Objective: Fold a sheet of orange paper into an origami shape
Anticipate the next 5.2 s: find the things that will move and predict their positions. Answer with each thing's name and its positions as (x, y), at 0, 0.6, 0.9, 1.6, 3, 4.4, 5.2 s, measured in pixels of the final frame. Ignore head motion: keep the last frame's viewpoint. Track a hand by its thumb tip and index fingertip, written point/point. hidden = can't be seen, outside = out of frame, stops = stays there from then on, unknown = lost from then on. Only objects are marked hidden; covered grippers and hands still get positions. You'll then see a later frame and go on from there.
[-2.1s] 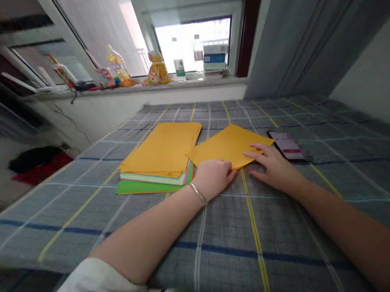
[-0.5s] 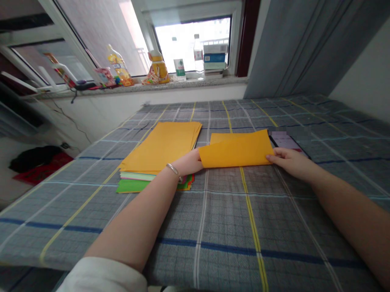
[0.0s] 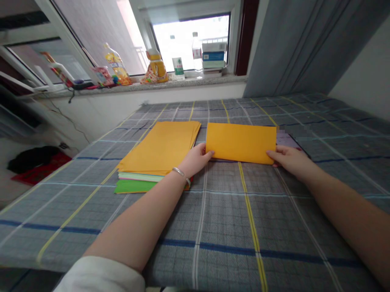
orange paper sheet: (241, 144) (240, 161) (241, 161) (240, 156) (242, 166) (243, 165) (240, 162)
right hand: (264, 152)/(263, 157) (261, 162)/(261, 163) (261, 161)/(264, 163) (259, 154)/(266, 141) (262, 152)/(261, 139) (265, 148)/(265, 142) (256, 148)/(255, 144)

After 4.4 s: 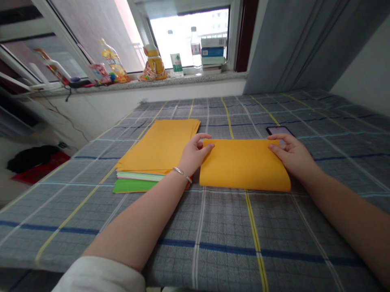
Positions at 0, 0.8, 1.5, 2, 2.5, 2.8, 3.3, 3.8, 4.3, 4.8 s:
orange paper sheet: (243, 164) (240, 160) (235, 154) (236, 155) (236, 157) stops
left hand: (213, 145)/(212, 139) (215, 147)/(213, 140) (210, 145)/(213, 143) (210, 145)/(214, 141) (212, 145)/(217, 144) (225, 147)/(219, 149) (232, 156)/(220, 145) (233, 157)/(225, 144) (240, 166)/(235, 148) (243, 178)/(240, 151)
right hand: (266, 146)/(266, 140) (257, 146)/(255, 142) (252, 144)/(249, 143) stops

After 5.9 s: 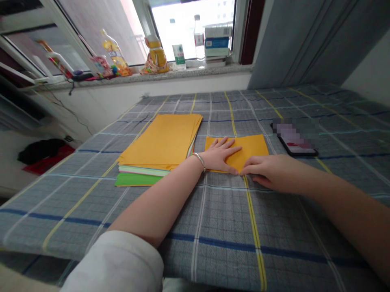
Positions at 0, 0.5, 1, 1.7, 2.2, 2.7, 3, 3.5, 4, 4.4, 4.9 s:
orange paper sheet: (239, 154) (237, 154) (237, 154) (238, 155) (238, 144) (239, 143) (240, 143) (238, 141) (233, 137) (233, 137) (242, 143)
left hand: (238, 175)/(240, 148) (222, 175)/(229, 148) (208, 175)/(221, 148) (206, 177)/(222, 151) (238, 165)/(239, 161) (240, 158)/(236, 157) (244, 156)/(241, 155) (238, 153)/(236, 154) (228, 147)/(226, 149) (227, 147)/(226, 149) (236, 152)/(235, 153)
right hand: (254, 176)/(241, 177) (254, 174)/(250, 179) unknown

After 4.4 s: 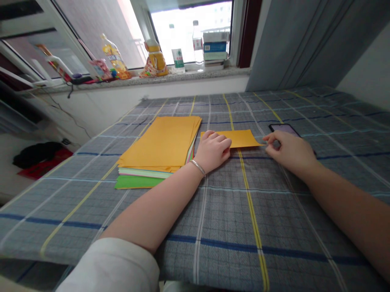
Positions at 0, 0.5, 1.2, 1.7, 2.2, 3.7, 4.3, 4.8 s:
orange paper sheet: (233, 139) (242, 144) (246, 143) (246, 143) (246, 143) (245, 148) (246, 148) (241, 148)
left hand: (227, 148)/(225, 150) (236, 153)/(235, 154) (237, 155)/(236, 154) (228, 153)/(230, 152) (217, 146)/(217, 147) (210, 148)/(213, 144) (213, 146)/(217, 137) (221, 148)/(231, 136)
right hand: (269, 146)/(268, 145) (251, 153)/(252, 154) (250, 156)/(250, 160) (252, 155)/(252, 158) (253, 155)/(252, 157) (270, 164)/(260, 166) (275, 164)/(265, 164) (253, 157)/(249, 156)

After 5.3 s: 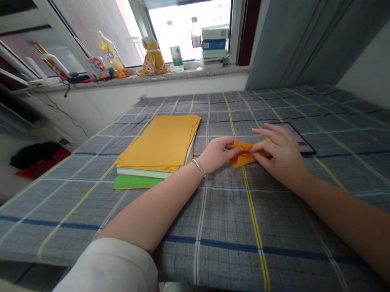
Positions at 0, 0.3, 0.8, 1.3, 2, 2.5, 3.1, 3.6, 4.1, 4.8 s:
orange paper sheet: (245, 154) (249, 157) (254, 151) (257, 143) (253, 149) (253, 154) (250, 147) (246, 148) (247, 148) (248, 150)
left hand: (242, 149)/(244, 148) (245, 146)/(250, 151) (245, 158)/(243, 148) (239, 151)/(240, 151) (245, 150)/(243, 142) (245, 150)/(255, 144) (233, 135)/(238, 123) (218, 134)/(225, 129) (222, 136)/(225, 129) (224, 137)/(227, 134)
right hand: (254, 150)/(252, 153) (254, 150)/(253, 152) (261, 144)/(259, 146) (268, 138)/(267, 138) (259, 146)/(262, 148) (254, 149)/(259, 151) (262, 142)/(261, 137) (260, 139)/(261, 134) (263, 137)/(263, 129) (263, 137)/(259, 135)

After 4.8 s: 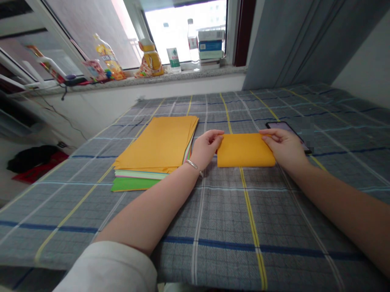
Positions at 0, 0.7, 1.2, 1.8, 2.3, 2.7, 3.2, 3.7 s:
orange paper sheet: (245, 150) (240, 158) stops
left hand: (221, 137)/(225, 135) (216, 150)/(219, 151) (217, 149)/(224, 149) (232, 155)/(224, 154) (238, 162)/(226, 149) (240, 163)/(232, 147) (241, 164)/(234, 148) (234, 162)/(233, 148)
right hand: (260, 137)/(256, 134) (251, 148)/(246, 147) (252, 146)/(245, 147) (252, 146)/(245, 147) (252, 146)/(245, 147) (251, 146)/(245, 147) (244, 157)/(241, 158) (239, 176)/(235, 176)

